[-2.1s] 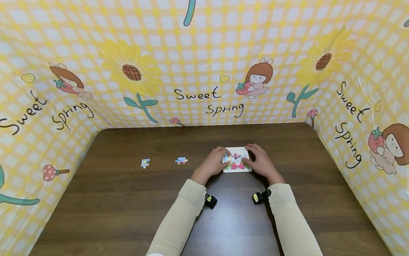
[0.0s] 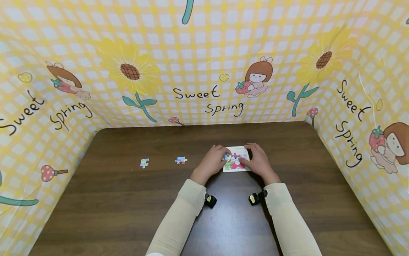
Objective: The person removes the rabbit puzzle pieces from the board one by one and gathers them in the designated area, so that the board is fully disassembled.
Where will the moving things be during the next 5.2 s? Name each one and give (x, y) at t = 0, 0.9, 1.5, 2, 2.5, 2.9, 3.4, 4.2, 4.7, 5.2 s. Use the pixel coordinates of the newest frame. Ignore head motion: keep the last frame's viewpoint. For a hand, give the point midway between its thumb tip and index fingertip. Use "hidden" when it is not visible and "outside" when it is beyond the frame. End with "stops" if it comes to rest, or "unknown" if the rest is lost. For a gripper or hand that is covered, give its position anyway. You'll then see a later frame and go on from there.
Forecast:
blue and yellow puzzle piece: (228, 158) (227, 158) (228, 158) (228, 157) (227, 157) (228, 157) (223, 156) (167, 172) (145, 181) (141, 184)
left hand: (221, 157) (222, 157) (221, 156) (221, 154) (221, 154) (221, 153) (214, 152) (157, 167) (135, 176) (133, 178)

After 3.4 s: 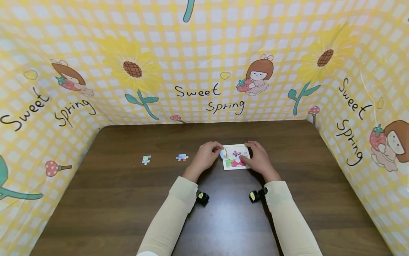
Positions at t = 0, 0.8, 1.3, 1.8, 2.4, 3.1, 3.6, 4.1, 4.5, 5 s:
blue and yellow puzzle piece: (224, 154) (168, 169) (146, 178) (143, 180) stops
left hand: (214, 150) (158, 164) (137, 173) (134, 174) (136, 175) (136, 178) (137, 177) (139, 172) (162, 160) (203, 155)

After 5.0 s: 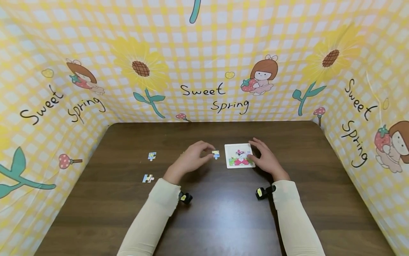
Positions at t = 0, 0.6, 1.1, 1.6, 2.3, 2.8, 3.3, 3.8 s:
left hand: (207, 152) (229, 151) (235, 152) stops
right hand: (241, 148) (239, 153) (239, 154) (239, 154) (238, 155) stops

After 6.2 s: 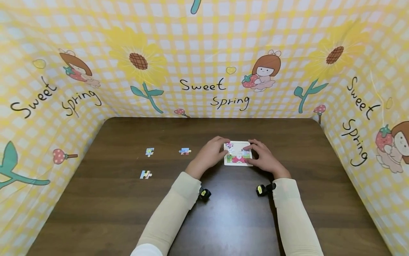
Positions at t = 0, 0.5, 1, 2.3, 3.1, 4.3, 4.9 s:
pink and white rabbit face puzzle piece: (229, 148) (201, 161) (182, 173) stops
left hand: (222, 146) (194, 158) (176, 171) (177, 171) (182, 167) (240, 151) (239, 152)

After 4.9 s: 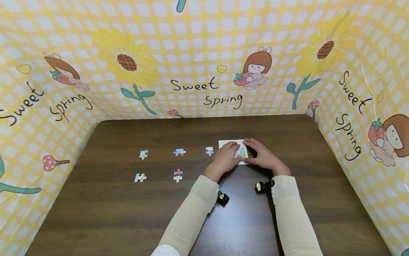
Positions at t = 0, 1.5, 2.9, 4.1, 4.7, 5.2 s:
pale blue and green puzzle piece: (242, 151) (241, 152) (241, 151) (213, 172) stops
left hand: (234, 151) (231, 150) (230, 150) (203, 169) stops

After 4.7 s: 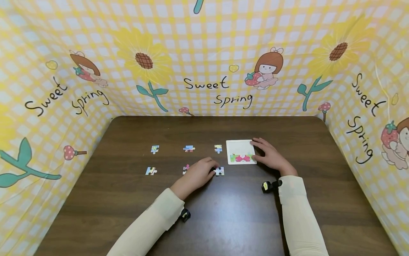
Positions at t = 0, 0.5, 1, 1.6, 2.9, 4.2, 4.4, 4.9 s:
left hand: (211, 168) (211, 169) (212, 169) (212, 169) (229, 155) stops

